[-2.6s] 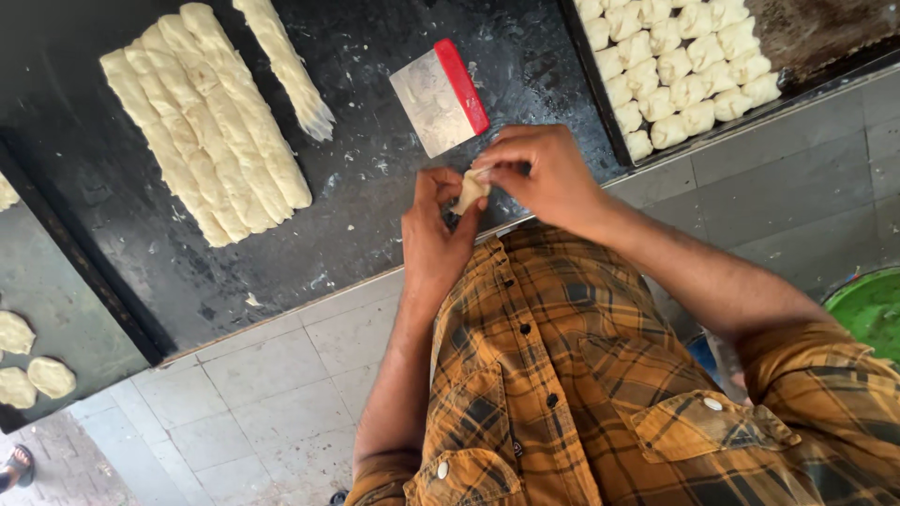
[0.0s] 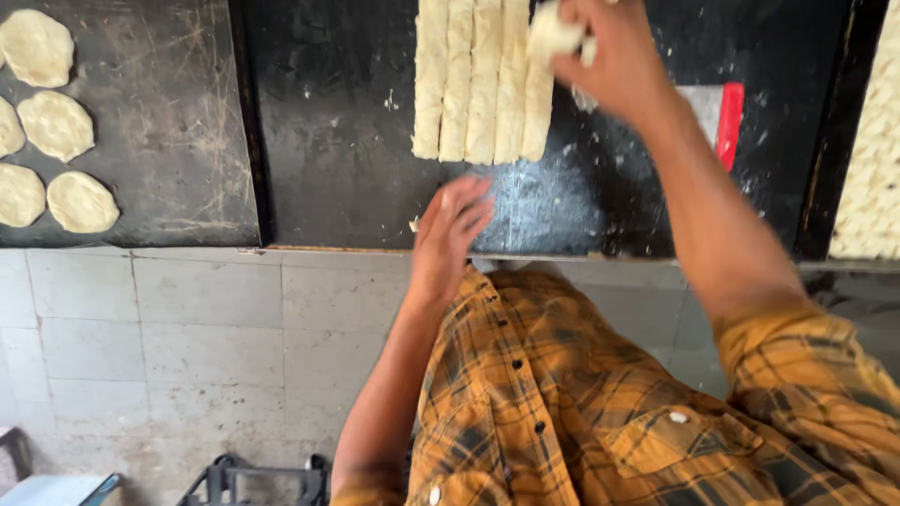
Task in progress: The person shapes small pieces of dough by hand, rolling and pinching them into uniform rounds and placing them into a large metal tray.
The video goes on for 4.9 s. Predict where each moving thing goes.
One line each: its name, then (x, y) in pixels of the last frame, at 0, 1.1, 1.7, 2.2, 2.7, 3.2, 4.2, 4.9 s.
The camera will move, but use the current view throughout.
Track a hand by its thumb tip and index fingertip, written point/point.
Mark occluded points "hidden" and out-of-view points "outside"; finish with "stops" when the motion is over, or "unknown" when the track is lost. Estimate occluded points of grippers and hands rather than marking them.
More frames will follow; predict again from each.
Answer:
long dough strip: (540, 77) (526, 258) (762, 249) (758, 252) (719, 255) (765, 259) (753, 257) (750, 269)
left hand: (441, 193)/(468, 177) (428, 249)/(496, 243) (655, 204)/(662, 212) (727, 301)/(748, 248) (718, 301)/(733, 250) (637, 260)/(619, 238) (653, 255)/(653, 249) (647, 261)/(650, 242)
right hand: (555, 55)/(569, 5) (574, 208)/(601, 191) (776, 250)/(804, 227) (809, 248)/(812, 238) (830, 242)/(836, 234) (749, 309)/(785, 250) (648, 326)/(678, 255) (708, 306)/(740, 258)

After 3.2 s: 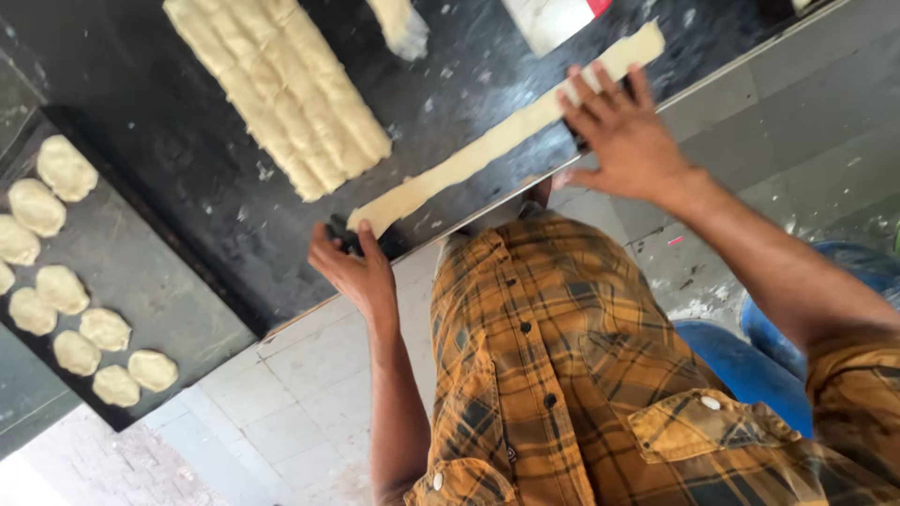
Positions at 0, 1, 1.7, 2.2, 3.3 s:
long dough strip: (503, 136) (531, 125) (554, 132) (580, 114) (480, 163)
metal dough scraper with red handle: (554, 18) (554, 18) (554, 18) (554, 18) (646, 22)
left hand: (368, 221)/(332, 215) (421, 190)/(419, 184) (414, 201)/(406, 182) (428, 189)/(414, 173) (424, 184)/(418, 174)
right hand: (555, 186)/(561, 93) (457, 261)/(450, 174) (519, 205)/(528, 130) (570, 163)/(577, 84) (628, 46)/(654, 4)

